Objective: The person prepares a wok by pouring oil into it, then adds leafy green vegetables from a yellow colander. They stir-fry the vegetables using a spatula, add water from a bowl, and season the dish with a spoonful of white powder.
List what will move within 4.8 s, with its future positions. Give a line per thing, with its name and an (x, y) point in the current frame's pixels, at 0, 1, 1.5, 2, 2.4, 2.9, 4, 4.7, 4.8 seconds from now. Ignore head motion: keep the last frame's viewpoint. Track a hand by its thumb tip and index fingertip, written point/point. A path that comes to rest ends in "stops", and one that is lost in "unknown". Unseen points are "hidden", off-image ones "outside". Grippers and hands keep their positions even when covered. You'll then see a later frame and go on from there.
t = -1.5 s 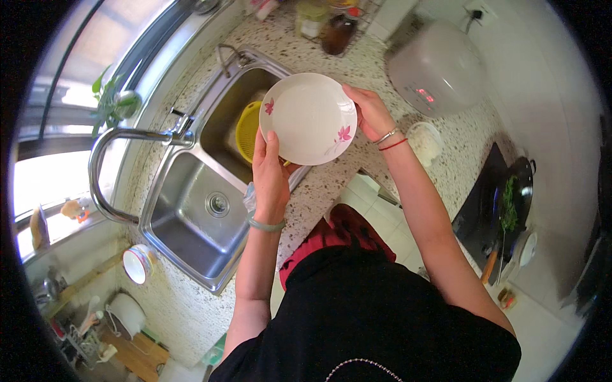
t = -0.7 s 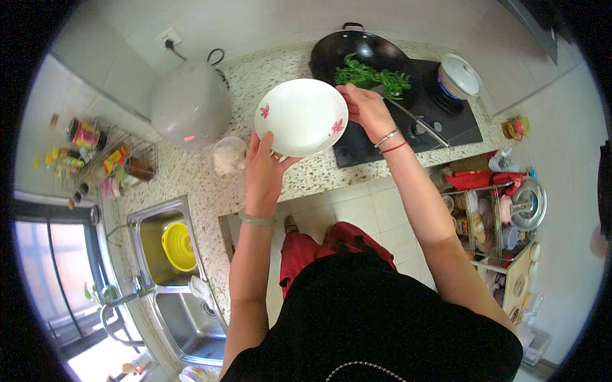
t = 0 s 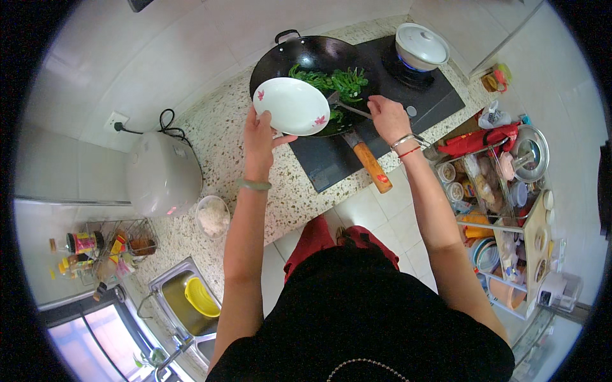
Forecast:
white bowl with pink flowers: (292, 106) (288, 89) (254, 101) (247, 159) (250, 163) (250, 164) (251, 168) stops
slotted metal spatula: (363, 114) (379, 101) (354, 98) (356, 99) (345, 110) (334, 109) (382, 104) (338, 104) (339, 109)
leafy green vegetables: (333, 84) (332, 96) (324, 95) (315, 97) (317, 96) (316, 96) (315, 99) (308, 98) (305, 101)
left hand: (269, 113)/(268, 99) (270, 102)/(260, 74) (243, 127)/(229, 112) (245, 178)/(237, 169) (248, 182)/(240, 175) (243, 180)/(240, 174) (256, 189)/(248, 183) (348, 152)/(353, 154) (347, 149)/(353, 152)
right hand: (370, 103)/(371, 100) (408, 123)/(408, 113) (383, 114)/(381, 110) (388, 117)/(378, 102) (370, 129)/(362, 115) (362, 128)/(352, 116) (401, 131)/(397, 117) (363, 124)/(354, 111) (368, 124)/(359, 111)

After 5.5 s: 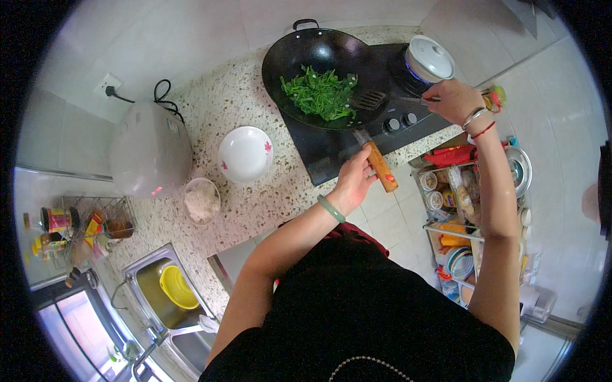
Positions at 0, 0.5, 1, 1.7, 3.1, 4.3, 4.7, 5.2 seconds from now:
slotted metal spatula: (406, 99) (373, 82) (362, 97) (359, 104) (364, 101) (373, 95) (407, 80) (362, 73)
leafy green vegetables: (319, 94) (326, 83) (333, 83) (328, 82) (308, 82) (333, 75) (328, 78) (319, 89)
left hand: (366, 146)/(374, 147) (362, 151)/(367, 150) (354, 158)/(353, 154) (363, 151)/(366, 150) (372, 151)/(372, 150) (373, 155)/(371, 153) (367, 148)/(358, 146) (373, 160)/(367, 153)
right hand: (431, 107)/(426, 98) (398, 86)/(392, 84) (386, 105)/(384, 98) (381, 111)/(379, 105) (386, 106)/(382, 102) (400, 109)/(395, 99) (428, 89)/(425, 79) (403, 87)/(394, 75)

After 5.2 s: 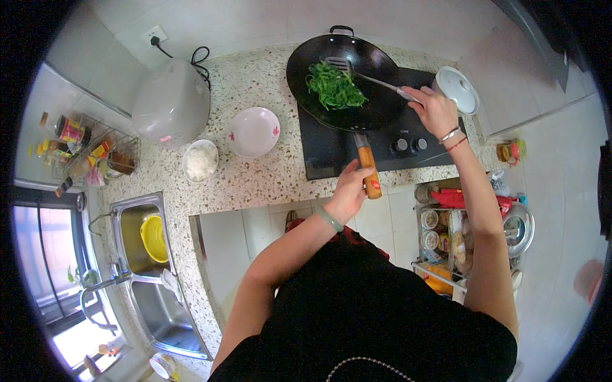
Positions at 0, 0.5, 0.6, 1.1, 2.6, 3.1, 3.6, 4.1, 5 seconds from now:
slotted metal spatula: (378, 82) (385, 115) (374, 114) (373, 113) (374, 89) (408, 116) (400, 119) (385, 125) (393, 136)
leafy green vegetables: (334, 87) (329, 93) (330, 90) (344, 83) (350, 89) (346, 88) stops
left hand: (369, 168)/(366, 161) (372, 168)/(371, 162) (374, 169)/(373, 163) (375, 169)/(374, 163) (369, 168)/(365, 163) (367, 170)/(363, 164) (365, 172)/(362, 165) (363, 168)/(359, 162) (174, 181)/(182, 164)
right hand: (414, 104)/(408, 91) (407, 131)/(406, 122) (396, 125)/(395, 118) (392, 127)/(392, 121) (391, 104)/(393, 100) (422, 138)/(423, 128) (423, 148)/(414, 131) (409, 155)/(398, 138) (204, 153)/(197, 156)

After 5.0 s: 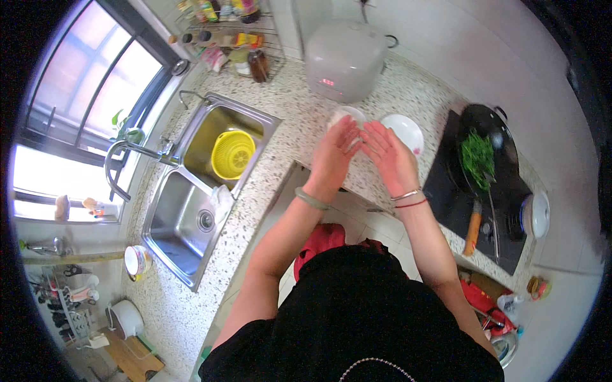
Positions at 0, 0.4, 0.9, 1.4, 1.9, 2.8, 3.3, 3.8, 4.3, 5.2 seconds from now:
seasoning jar with green flip lid: hidden (247, 62) (247, 62) (247, 59) (231, 79) (436, 139) (472, 160) (484, 164) (481, 156) (475, 149)
small seasoning spoon: hidden hidden hidden hidden hidden (444, 146) (490, 172) (486, 180) (510, 172) (516, 152)
left hand: (338, 126)/(349, 118) (234, 88)/(244, 82) (234, 64)/(239, 66) (241, 61)/(248, 71) (228, 89)/(237, 97) (415, 163)/(416, 158) (450, 182)/(453, 174) (463, 185)/(466, 178) (465, 174)/(466, 171) (460, 168)/(461, 163)
right hand: (391, 129)/(372, 124) (272, 77)/(263, 80) (254, 67)/(251, 70) (253, 66)/(247, 70) (260, 75)/(258, 79) (446, 156)/(453, 159) (492, 190)/(496, 190) (490, 188)/(488, 191) (519, 192)/(516, 195) (523, 163)/(520, 166)

